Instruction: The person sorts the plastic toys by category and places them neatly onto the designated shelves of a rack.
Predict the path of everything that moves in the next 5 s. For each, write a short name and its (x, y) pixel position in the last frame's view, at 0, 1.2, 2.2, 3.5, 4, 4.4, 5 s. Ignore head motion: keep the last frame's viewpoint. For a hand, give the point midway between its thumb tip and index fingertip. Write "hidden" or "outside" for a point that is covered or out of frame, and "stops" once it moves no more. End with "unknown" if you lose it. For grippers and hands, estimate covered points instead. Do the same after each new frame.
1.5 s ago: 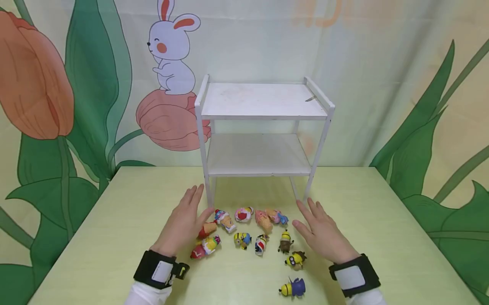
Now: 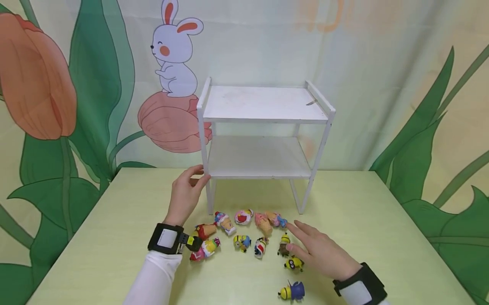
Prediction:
minion toy in dark blue cape: (292, 291) (292, 291) (287, 289) (282, 274) (274, 248) (268, 240) (258, 219)
right hand: (276, 225) (267, 251) (272, 279) (264, 257) (257, 233) (252, 225) (245, 208)

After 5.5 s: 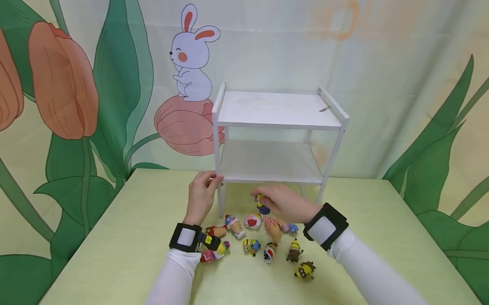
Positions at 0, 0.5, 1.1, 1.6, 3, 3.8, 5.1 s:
minion toy in dark blue cape: (262, 203) (249, 179) (236, 164) (231, 164) (227, 165) stops
right hand: (248, 194) (240, 172) (227, 159) (223, 161) (220, 165) (219, 166) (244, 187)

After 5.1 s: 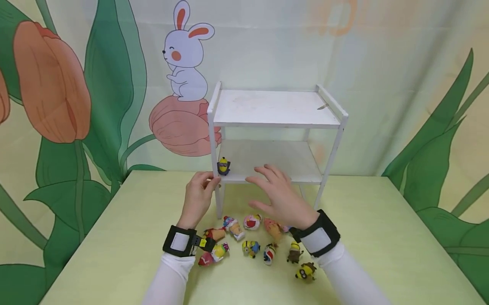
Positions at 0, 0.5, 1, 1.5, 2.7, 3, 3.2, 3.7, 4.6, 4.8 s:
minion toy in blue overalls: (251, 248) (251, 248) (251, 248) (251, 248) (246, 246) (247, 246) (247, 246) (252, 227) (253, 176) (250, 170)
right hand: (242, 187) (259, 199) (249, 211) (239, 223) (237, 239) (237, 240) (237, 239) (240, 221) (242, 174) (239, 168)

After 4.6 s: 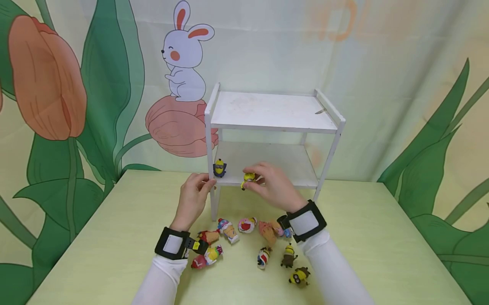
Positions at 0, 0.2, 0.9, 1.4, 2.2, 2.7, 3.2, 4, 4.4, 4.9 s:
minion toy in blue overalls: (249, 178) (246, 172) (236, 166) (234, 167) stops
right hand: (239, 176) (236, 170) (227, 164) (226, 165) (226, 165) (227, 164) (245, 173) (271, 189) (272, 210) (275, 227)

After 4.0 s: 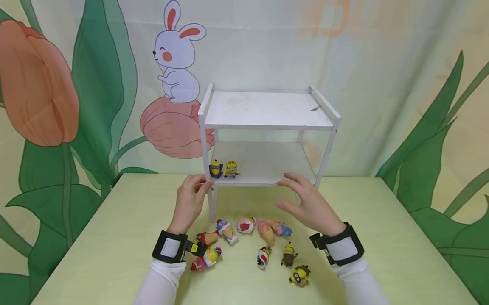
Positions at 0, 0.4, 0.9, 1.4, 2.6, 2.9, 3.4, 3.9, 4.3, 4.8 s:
tall minion toy in brown outfit: (288, 255) (288, 255) (288, 255) (288, 255) (281, 244) (282, 236) (284, 216) (264, 176) (252, 168) (247, 171)
right hand: (268, 189) (270, 210) (273, 226) (277, 233) (274, 232) (273, 225) (274, 208) (256, 172) (245, 162) (240, 165)

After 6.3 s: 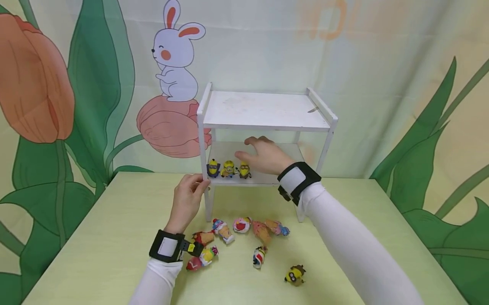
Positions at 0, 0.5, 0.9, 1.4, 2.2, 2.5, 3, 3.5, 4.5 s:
round minion toy in brown outfit: (295, 274) (295, 274) (295, 274) (295, 274) (295, 274) (292, 277) (293, 277) (292, 269) (286, 206)
right hand: (236, 148) (251, 157) (254, 180) (264, 210) (274, 263) (276, 270) (279, 267) (279, 262) (271, 201)

